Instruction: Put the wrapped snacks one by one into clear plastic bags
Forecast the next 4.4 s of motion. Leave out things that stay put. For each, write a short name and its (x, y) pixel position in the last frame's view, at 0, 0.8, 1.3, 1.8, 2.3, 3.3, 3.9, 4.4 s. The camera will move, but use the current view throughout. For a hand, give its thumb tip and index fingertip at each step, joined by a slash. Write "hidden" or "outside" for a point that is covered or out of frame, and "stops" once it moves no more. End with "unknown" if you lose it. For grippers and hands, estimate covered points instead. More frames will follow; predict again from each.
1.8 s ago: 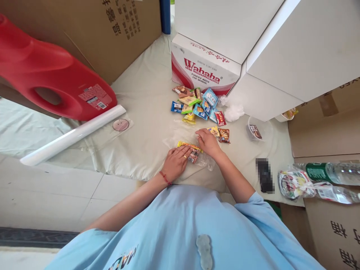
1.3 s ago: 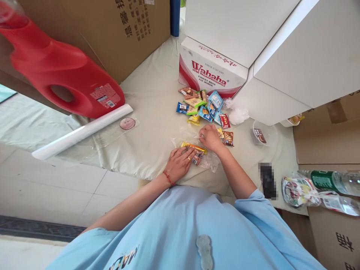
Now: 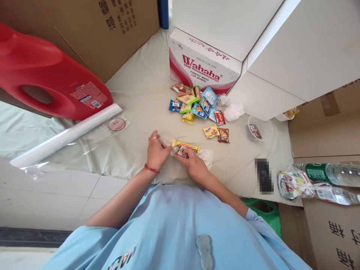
brown and yellow snack packet: (185, 149) (188, 150) (185, 148) (181, 147) (188, 149) (255, 126) (250, 130) hidden
clear plastic wrap sheet: (188, 151) (192, 153) (186, 149) (181, 148) (187, 149) (255, 126) (250, 130) hidden
left hand: (171, 145)/(161, 132) (186, 160)/(192, 153) (185, 160)/(192, 155) (171, 159)/(173, 152) (179, 155)/(175, 143) (168, 165)/(169, 157) (168, 163)/(172, 157) (169, 162)/(172, 157)
right hand: (184, 163)/(173, 157) (204, 157)/(205, 154) (190, 141)/(189, 142) (175, 159)/(176, 144) (189, 144)/(187, 141) (259, 118)/(257, 120) (256, 125)/(256, 125) (242, 107)/(239, 103)

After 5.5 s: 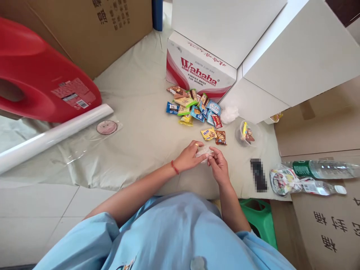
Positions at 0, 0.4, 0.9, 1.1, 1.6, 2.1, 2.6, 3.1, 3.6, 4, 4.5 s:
clear plastic wrap sheet: (204, 152) (203, 151) (202, 151) (202, 146) (202, 152) (202, 146) (199, 144) (203, 147) (197, 152) (197, 158) (194, 165)
left hand: (208, 157)/(203, 152) (200, 145)/(196, 146) (197, 143)/(192, 139) (197, 139)/(195, 144) (201, 150)/(199, 150) (197, 139)/(194, 141) (189, 130)/(186, 135) (185, 128)/(183, 133) (192, 135)/(188, 125) (189, 143)/(188, 134) (169, 148)/(165, 147)
right hand: (210, 156)/(210, 149) (213, 159)/(215, 156) (212, 160)/(214, 158) (211, 157)/(213, 156) (210, 151)/(212, 152) (220, 154)/(222, 151) (219, 152)/(220, 153) (227, 166)/(232, 163) (208, 154)/(206, 156) (217, 156)/(217, 157) (219, 167)/(217, 170)

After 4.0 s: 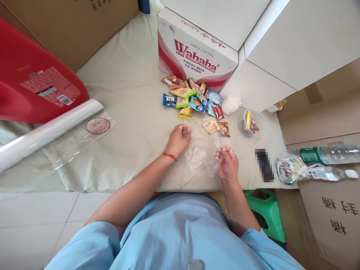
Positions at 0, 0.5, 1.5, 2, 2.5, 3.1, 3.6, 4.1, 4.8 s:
clear plastic wrap sheet: (201, 151) (206, 159) (203, 161) (196, 161) stops
yellow snack packet: (185, 113) (185, 113) (185, 113) (185, 113) (185, 113) (196, 114) (201, 169) (207, 149) (188, 151)
light blue snack packet: (213, 97) (213, 97) (213, 97) (213, 97) (223, 101) (215, 114) stops
left hand: (191, 136)/(189, 127) (170, 143)/(165, 142) (180, 153)/(182, 139) (178, 154)/(181, 140) (179, 155)/(181, 141) (181, 156)/(180, 140) (179, 154)/(178, 139) (178, 153)/(176, 139) (176, 153)/(174, 139)
right hand: (222, 148)/(222, 150) (224, 160)/(222, 163) (211, 160)/(206, 152) (197, 112)/(202, 95) (220, 105)/(226, 99) (194, 112)/(197, 112) (205, 173)/(199, 162) (211, 157)/(206, 149) (194, 159)/(187, 150)

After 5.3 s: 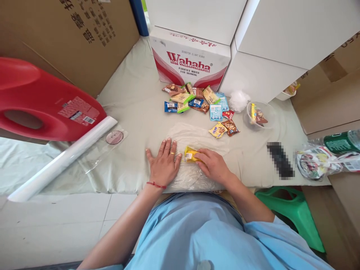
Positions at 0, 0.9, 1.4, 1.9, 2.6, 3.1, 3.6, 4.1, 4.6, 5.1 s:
clear plastic wrap sheet: (190, 165) (190, 165) (186, 161) (182, 158) (183, 152) (191, 161) (194, 161) (185, 161) (189, 160) (183, 151)
left hand: (180, 154)/(177, 141) (155, 185)/(164, 167) (158, 179)/(163, 178) (156, 169)/(160, 163) (153, 159)/(152, 163) (180, 180)/(188, 177) (177, 179)/(193, 168) (143, 162)/(146, 161) (175, 157)/(173, 146) (142, 148)/(143, 148)
right hand: (197, 162)/(192, 157) (212, 181)/(205, 181) (211, 160)/(210, 162) (207, 178)/(202, 155) (209, 154)/(218, 161) (205, 155)/(210, 161) stops

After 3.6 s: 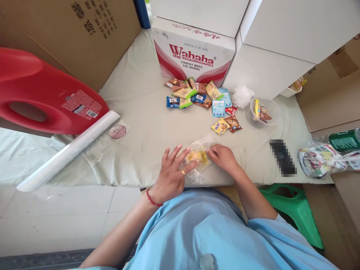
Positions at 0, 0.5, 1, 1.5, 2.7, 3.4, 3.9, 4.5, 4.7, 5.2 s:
clear plastic wrap sheet: (197, 156) (187, 156) (192, 155) (185, 146) (177, 149) (182, 147) (185, 152) (195, 155) (192, 156) (203, 153)
yellow snack packet: (197, 157) (197, 157) (197, 157) (197, 157) (189, 155) (190, 155) (190, 153) (192, 155) (195, 155) (195, 153)
left hand: (179, 173)/(195, 163) (145, 157)/(149, 156) (177, 152)/(175, 141) (145, 143)/(145, 143) (187, 167)/(194, 155) (187, 167)/(195, 154) (180, 169)/(189, 162) (176, 160)/(180, 158) (162, 162)/(157, 154) (186, 157)/(183, 159)
right hand: (208, 151)/(213, 157) (209, 150)/(211, 156) (209, 150)/(211, 155) (208, 149)/(213, 156) (169, 132)/(165, 129) (193, 136)/(191, 135) (195, 164)/(182, 159) (194, 169)/(184, 158) (196, 173)/(187, 163) (195, 168)/(185, 162)

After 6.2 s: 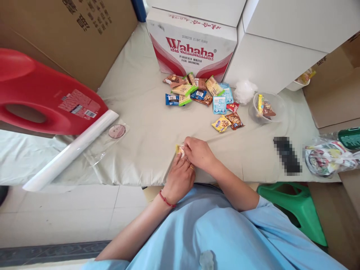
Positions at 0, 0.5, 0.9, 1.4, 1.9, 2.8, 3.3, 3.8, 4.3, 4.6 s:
clear plastic wrap sheet: (181, 151) (180, 151) (192, 146) (203, 149) (270, 103) (260, 103) (261, 104) (263, 105) (267, 106) (267, 106)
yellow snack packet: (181, 151) (180, 151) (193, 145) (205, 148) (272, 102) (261, 102) (261, 103) (269, 105) stops
clear plastic wrap sheet: hidden hidden hidden hidden hidden hidden hidden (244, 83) (201, 146) (204, 144)
left hand: (192, 169)/(200, 160) (166, 166)/(171, 164) (173, 157)/(171, 147) (193, 162)/(191, 152) (175, 167)/(178, 163) (174, 169)/(179, 162) (174, 168)/(179, 162) (174, 168)/(179, 162) (190, 157)/(184, 149) (191, 151)/(186, 152)
right hand: (185, 146)/(184, 149) (174, 164)/(180, 152) (199, 147)/(194, 144) (215, 145)/(215, 140) (281, 103)/(280, 99) (258, 105)/(265, 98) (264, 94)/(269, 93) (249, 76)/(248, 82) (205, 149)/(207, 151) (217, 148)/(218, 148)

